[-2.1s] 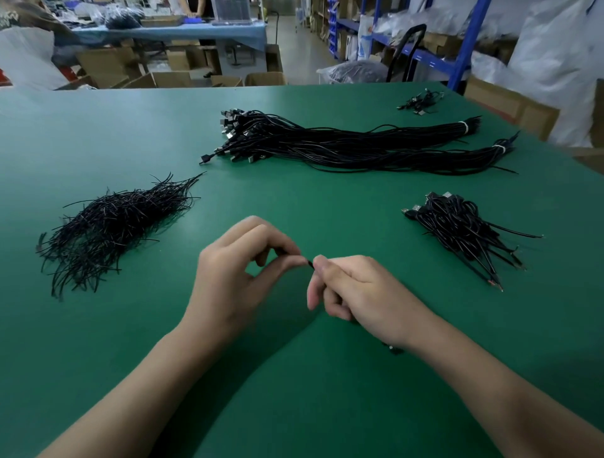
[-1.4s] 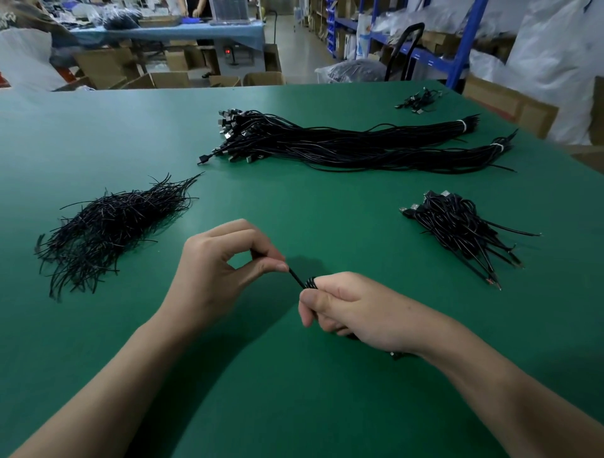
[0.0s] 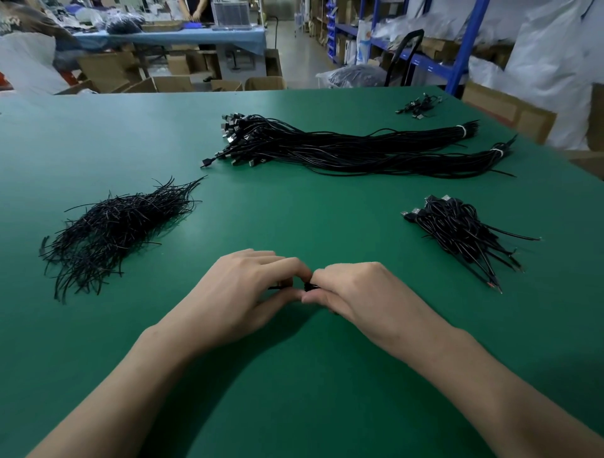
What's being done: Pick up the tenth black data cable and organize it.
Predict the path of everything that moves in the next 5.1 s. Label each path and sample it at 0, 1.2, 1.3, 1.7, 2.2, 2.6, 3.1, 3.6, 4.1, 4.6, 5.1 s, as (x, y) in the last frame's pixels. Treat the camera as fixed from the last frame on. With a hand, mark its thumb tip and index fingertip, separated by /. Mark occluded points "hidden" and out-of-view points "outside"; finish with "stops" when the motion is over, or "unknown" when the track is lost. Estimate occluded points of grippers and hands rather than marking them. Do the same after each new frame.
black USB data cable: (308, 286) (293, 284) (293, 284) (284, 259) (298, 263) (324, 279) (368, 254) (315, 267) (308, 271) (313, 260) (330, 255)
left hand: (306, 289)/(308, 282) (305, 271)/(293, 303) (302, 268)/(293, 297) (281, 255)/(284, 274) (294, 258)/(300, 279) (320, 276)/(314, 303) (316, 261)/(323, 266) (322, 251)/(308, 274) (301, 245)/(290, 270) (299, 235)/(306, 249) (144, 242)/(151, 239)
right hand: (299, 294)/(324, 299) (294, 289)/(314, 284) (300, 286)/(317, 277) (295, 277)/(320, 288) (323, 247)/(302, 252) (327, 243)/(298, 263) (356, 222)/(354, 252) (309, 267)/(305, 276) (302, 271)/(296, 289) (311, 261)/(318, 293) (325, 252)/(331, 283)

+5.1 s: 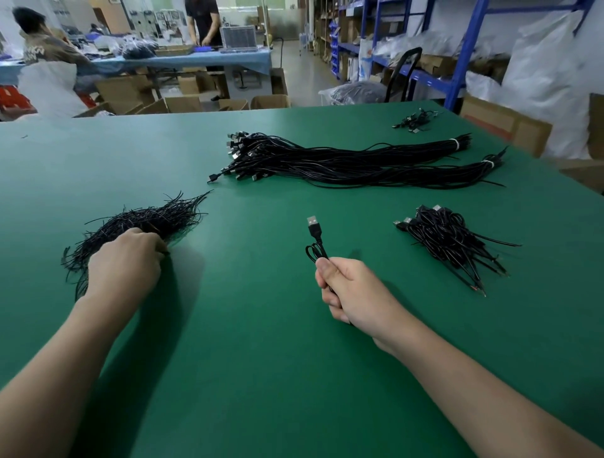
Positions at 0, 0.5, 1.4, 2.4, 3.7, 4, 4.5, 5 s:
black USB data cable: (323, 262) (319, 260) (318, 261) (314, 273) (330, 258) (328, 260) (318, 264) (320, 280)
black twist tie: hidden (206, 238) (315, 255) (320, 255) (336, 253) (333, 253) (327, 254) hidden
left hand: (155, 252)/(161, 249) (207, 240)/(209, 241) (307, 259)/(313, 259) (313, 259)/(318, 259) (312, 272)/(320, 266) (317, 275)/(329, 248) (313, 275)/(326, 250) (316, 279)/(325, 262)
right hand: (318, 259)/(324, 287) (316, 261)/(321, 290) (315, 264)/(313, 291) (302, 270)/(290, 273) (325, 261)/(312, 272) (325, 262)/(309, 276) (317, 269)/(312, 288) (322, 280)/(323, 297)

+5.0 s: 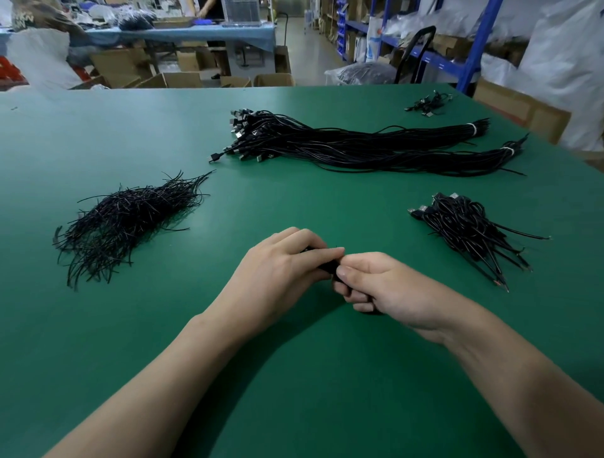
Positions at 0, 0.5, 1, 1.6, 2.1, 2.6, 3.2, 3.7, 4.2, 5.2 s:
black USB data cable: (332, 269) (328, 269) (321, 267) (313, 266) (318, 274) (320, 271) (336, 254) (332, 246) stops
black twist tie: hidden hidden hidden hidden hidden hidden (332, 266) (333, 254) (331, 252) (333, 257)
left hand: (328, 268)/(337, 250) (325, 264)/(331, 253) (326, 269)/(330, 258) (327, 275)/(319, 267) (326, 280)/(324, 262) (329, 282)/(333, 252) (326, 262)/(299, 225) (331, 257)/(333, 264) (323, 254)/(325, 263) (326, 262)/(325, 270)
right hand: (334, 269)/(335, 287) (331, 272)/(326, 291) (327, 270)/(338, 290) (328, 261)/(339, 284) (322, 276)/(339, 279) (330, 268)/(342, 288) (338, 249)/(344, 279) (335, 244)/(336, 270) (336, 247)/(335, 269) (334, 249)/(343, 271)

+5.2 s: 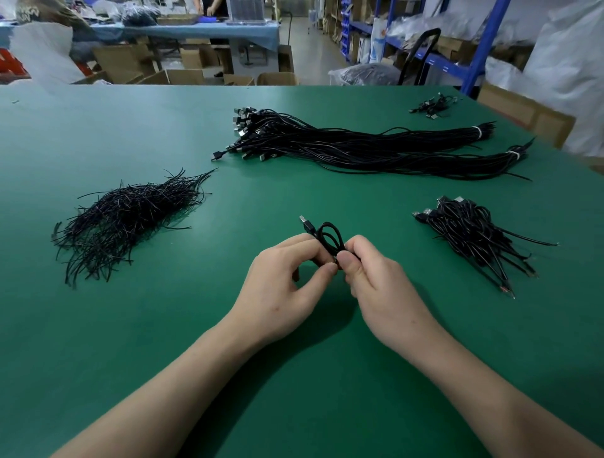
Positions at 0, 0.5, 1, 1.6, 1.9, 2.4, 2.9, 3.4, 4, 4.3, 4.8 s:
black USB data cable: (338, 250) (343, 246) (339, 242) (352, 264) (345, 264) (336, 246) (350, 262) (343, 263) (342, 261) (345, 261) (338, 253)
left hand: (330, 264)/(329, 273) (342, 266)/(336, 255) (329, 248)/(333, 266) (338, 254)/(329, 254) (329, 252)/(326, 257) (327, 254)/(330, 268) (337, 262)/(327, 248) (329, 258)/(327, 262) (328, 260)/(329, 273) (331, 260)/(328, 263) (333, 260)/(329, 276)

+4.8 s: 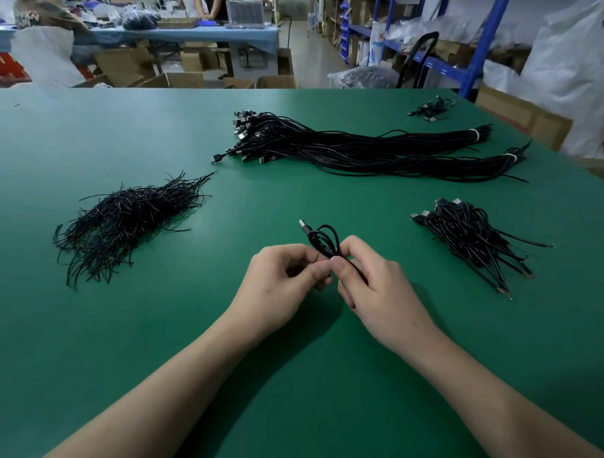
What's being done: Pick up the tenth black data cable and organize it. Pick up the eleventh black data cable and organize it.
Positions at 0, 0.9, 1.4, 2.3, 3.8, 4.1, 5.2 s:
black USB data cable: (336, 255) (337, 262) (331, 256) (459, 193) hidden hidden hidden
left hand: (331, 262)/(327, 278) (326, 258)/(325, 267) (333, 271)/(330, 284) (330, 264)/(341, 270) (290, 186)/(281, 163) (269, 164)/(254, 144) (272, 145)/(283, 140)
right hand: (330, 259)/(342, 275) (334, 257)/(346, 276) (328, 256)/(330, 265) (460, 193)/(470, 203) (318, 249)/(320, 245) (318, 244)/(318, 239) (318, 240)/(318, 237)

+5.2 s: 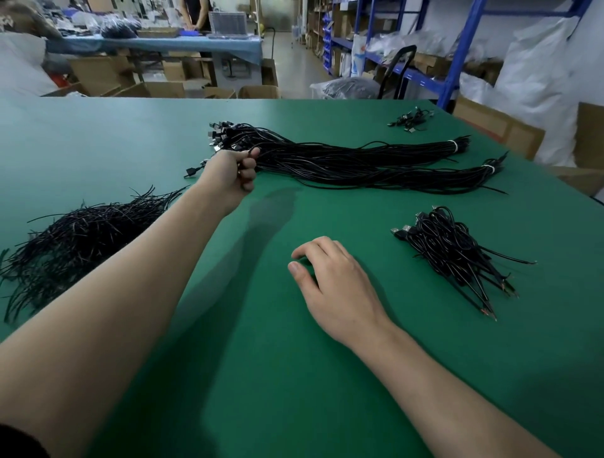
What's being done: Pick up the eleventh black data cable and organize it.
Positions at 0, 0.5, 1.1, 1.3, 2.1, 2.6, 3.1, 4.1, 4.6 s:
black USB data cable: (316, 157) (304, 133) (279, 165) (280, 170) (320, 188) (306, 181) (229, 95) (237, 217) (255, 230)
left hand: (247, 158)/(257, 154) (246, 141)/(251, 131) (214, 164)/(214, 177) (235, 187)/(234, 202) (313, 191)/(305, 199) (294, 165)/(310, 174) (190, 113)/(215, 113) (228, 234)/(248, 237) (258, 243)/(282, 249)
right hand: (294, 262)/(295, 258) (303, 256)/(301, 254) (312, 247)/(304, 246) (327, 223)/(318, 228) (321, 203)/(328, 189) (322, 190)/(336, 171) (323, 189)/(336, 171) (299, 267)/(281, 272) (267, 305)/(276, 333)

